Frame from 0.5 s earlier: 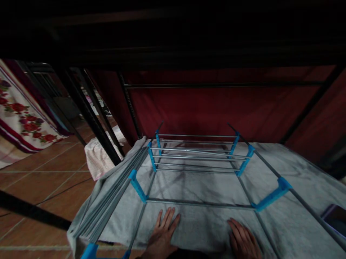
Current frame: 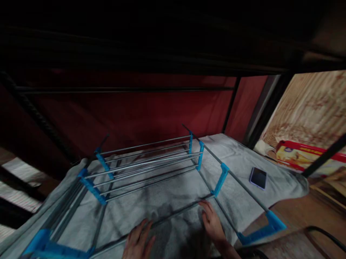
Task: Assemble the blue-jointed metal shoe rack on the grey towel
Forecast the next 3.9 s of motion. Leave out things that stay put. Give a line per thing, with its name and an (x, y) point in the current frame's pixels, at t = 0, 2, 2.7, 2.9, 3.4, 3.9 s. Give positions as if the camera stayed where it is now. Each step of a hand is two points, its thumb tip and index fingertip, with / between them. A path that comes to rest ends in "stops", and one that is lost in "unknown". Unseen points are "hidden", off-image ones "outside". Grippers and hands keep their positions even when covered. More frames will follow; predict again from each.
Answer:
metal shoe rack frame with blue joints: (157, 183) (161, 177) (157, 181) (156, 185) (157, 185) (159, 186)
left hand: (150, 239)/(152, 224) (186, 153)/(188, 152) (177, 157)/(177, 149) (162, 163)/(162, 157) (163, 161)/(162, 161) (163, 166)/(164, 157)
right hand: (205, 214)/(198, 204) (200, 152)/(199, 150) (200, 152)/(200, 151) (201, 153)/(200, 152) stops

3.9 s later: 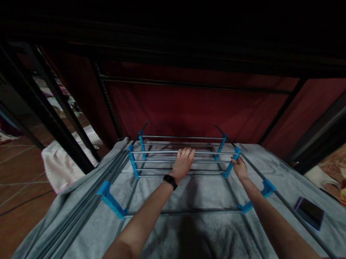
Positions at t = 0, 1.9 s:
right hand: (233, 160)/(231, 158) (226, 202)/(223, 203)

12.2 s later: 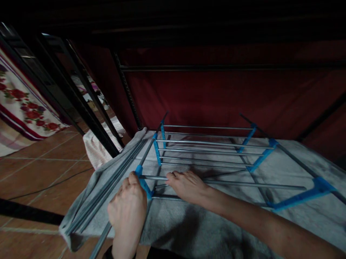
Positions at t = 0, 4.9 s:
grey metal rod: (219, 183) (209, 189)
right hand: (167, 185)/(169, 183) (183, 191)/(181, 189)

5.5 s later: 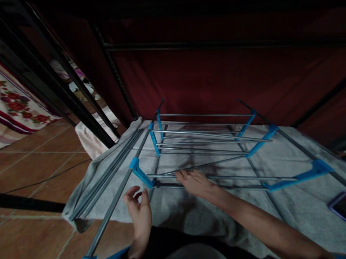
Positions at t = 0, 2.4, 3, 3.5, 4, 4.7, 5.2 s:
metal shoe rack frame with blue joints: (203, 158) (203, 158) (203, 158) (203, 158) (206, 154) (208, 156) (209, 156)
grey metal rod: (216, 178) (200, 172) (201, 170) stops
right hand: (180, 180)/(179, 179) (212, 172)/(208, 170) (225, 175)/(217, 164) (296, 197)/(301, 187) (281, 183)/(289, 174) (284, 182)/(286, 171) (283, 182)/(286, 171)

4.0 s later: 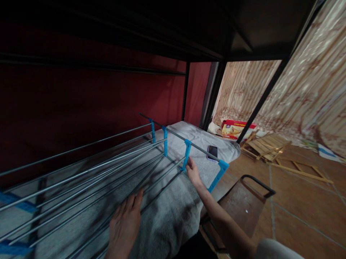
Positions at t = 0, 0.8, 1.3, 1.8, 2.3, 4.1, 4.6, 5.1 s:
metal shoe rack frame with blue joints: (123, 189) (124, 190) (124, 190) (117, 195) (104, 203) (120, 190) stops
grey metal rod: (105, 163) (105, 163) (105, 163) (105, 163) (105, 163) (91, 168) (91, 168) (89, 166)
grey metal rod: (132, 202) (133, 204) (133, 204) (132, 209) (145, 203) stops
left hand: (132, 206)/(140, 192) (131, 207)/(141, 192) (130, 208)/(140, 192) (134, 213)/(144, 192) outside/(133, 235) (148, 146)/(147, 145) (147, 144)/(153, 141) (161, 135)/(161, 136)
right hand: (186, 166)/(187, 157) (186, 165)/(184, 157) (185, 166)/(184, 157) (184, 169)/(187, 158) (176, 182)/(175, 180) (162, 132)/(161, 131) (163, 133)/(161, 133) (162, 133)/(160, 134)

